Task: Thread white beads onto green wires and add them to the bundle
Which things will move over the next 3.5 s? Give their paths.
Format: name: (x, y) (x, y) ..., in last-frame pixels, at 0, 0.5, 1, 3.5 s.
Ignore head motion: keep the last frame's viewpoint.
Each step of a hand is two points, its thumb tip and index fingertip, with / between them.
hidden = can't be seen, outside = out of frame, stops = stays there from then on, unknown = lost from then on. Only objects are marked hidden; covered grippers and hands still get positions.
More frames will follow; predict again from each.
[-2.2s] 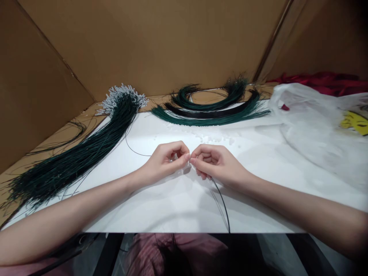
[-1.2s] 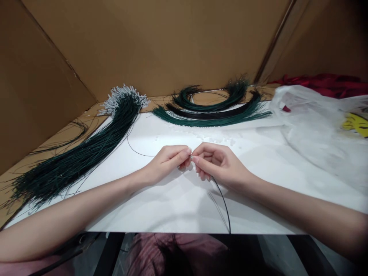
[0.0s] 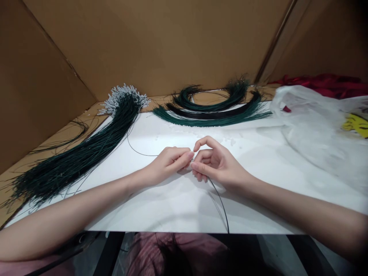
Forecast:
thin green wire strands: (218, 193) (217, 192) (213, 190) (121, 126)
left hand: (195, 154)/(185, 171) (193, 155)/(182, 170) (186, 147)/(185, 163) (101, 121)/(103, 125)
right hand: (188, 168)/(197, 153) (194, 154)/(199, 153) (190, 164)/(199, 172) (142, 110)/(134, 103)

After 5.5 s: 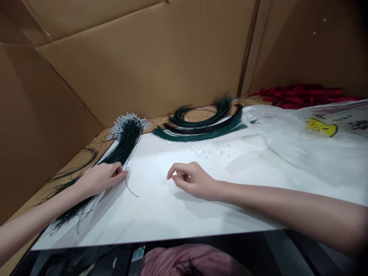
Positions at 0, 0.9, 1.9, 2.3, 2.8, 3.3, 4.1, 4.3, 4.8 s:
left hand: (128, 171)/(118, 177) (118, 170)/(117, 170) unknown

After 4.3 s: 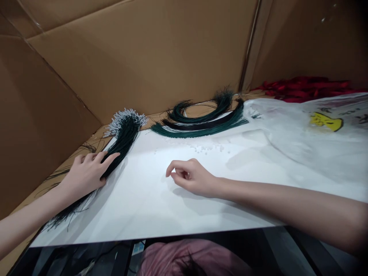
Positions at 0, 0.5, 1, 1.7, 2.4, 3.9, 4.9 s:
bundle of green wires with white beads: (109, 166) (110, 165) (122, 144) stops
left hand: (101, 173)/(117, 154) (98, 177)/(120, 160) (129, 163)/(138, 151) (195, 128)/(196, 128) (197, 127)/(196, 127) (199, 129)/(198, 127) (204, 133)/(199, 132)
right hand: (176, 177)/(169, 180) (176, 177)/(169, 180) (177, 178)/(169, 181) (178, 182)/(169, 185) (178, 183)/(170, 186) stops

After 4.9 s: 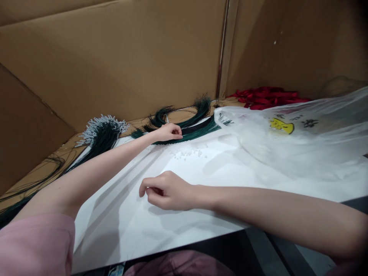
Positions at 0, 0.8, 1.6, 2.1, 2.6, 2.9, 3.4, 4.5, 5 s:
thin green wire strands: hidden hidden hidden (159, 124) (127, 190) (130, 198) (136, 219) (127, 223) (129, 223)
left hand: (183, 138)/(179, 137) (183, 132)/(179, 133) (176, 120)/(172, 128) (157, 115)/(151, 126) (107, 204)/(95, 218) (119, 206)/(109, 218) (154, 185)/(154, 175) (206, 136)/(197, 141) (212, 133)/(204, 140)
right hand: (152, 193)/(145, 200) (152, 193)/(145, 200) (153, 187)/(146, 193) (156, 169)/(148, 162) (166, 134)/(148, 137) (158, 144)/(146, 160) (141, 185)/(148, 212) (136, 203)/(140, 222) (136, 205)/(141, 225)

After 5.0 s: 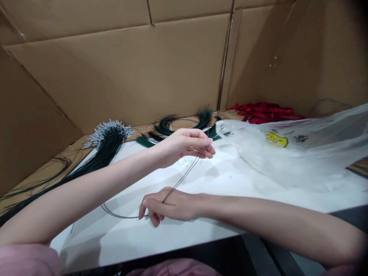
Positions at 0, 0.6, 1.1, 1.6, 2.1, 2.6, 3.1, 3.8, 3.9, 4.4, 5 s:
thin green wire strands: (141, 217) (139, 216) (134, 210) (130, 216) (130, 207) (136, 224) (141, 229) (144, 229) (144, 230) (143, 234) (142, 235)
left hand: (215, 142)/(208, 148) (191, 145)/(183, 152) (96, 153)/(95, 163) (122, 175)/(124, 181) (108, 147)/(108, 154) (146, 196)/(143, 203) (150, 206)/(146, 210) (155, 187)/(150, 195) (155, 187)/(151, 195) (148, 181)/(146, 187) (147, 179)/(144, 185)
right hand: (145, 204)/(147, 223) (146, 202)/(143, 220) (145, 212)/(142, 221) (149, 217)/(139, 225) (141, 236)/(127, 204) (153, 173)/(146, 180) (152, 174)/(156, 179) (148, 184)/(153, 184) (148, 184)/(153, 184) (149, 188)/(153, 191) (149, 186)/(153, 189)

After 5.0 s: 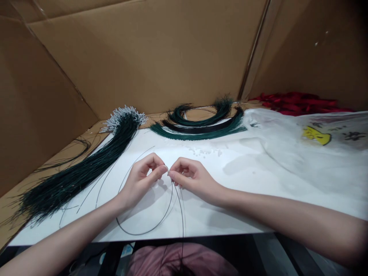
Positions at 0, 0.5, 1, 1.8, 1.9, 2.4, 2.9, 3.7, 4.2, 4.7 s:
thin green wire strands: (163, 219) (162, 220) (163, 228) (173, 235) (175, 232) (181, 230) (182, 227) stops
small white bead: hidden hidden hidden (154, 154) (154, 154) (167, 172) (167, 174) (167, 177) stops
left hand: (167, 167)/(162, 172) (168, 167)/(164, 172) (144, 143)/(148, 149) (154, 153)/(153, 155) (155, 153)/(154, 155) (165, 173)/(162, 168) (166, 175)/(163, 170) (167, 176)/(165, 171) (168, 176)/(166, 172) (168, 177)/(168, 172)
right hand: (169, 173)/(172, 177) (166, 178)/(170, 180) (170, 172)/(173, 177) (166, 185)/(172, 186) (166, 183)/(172, 185) (172, 173)/(175, 176) (172, 175)/(175, 178) (174, 180)/(175, 183) (176, 182)/(176, 185) (177, 183)/(177, 187)

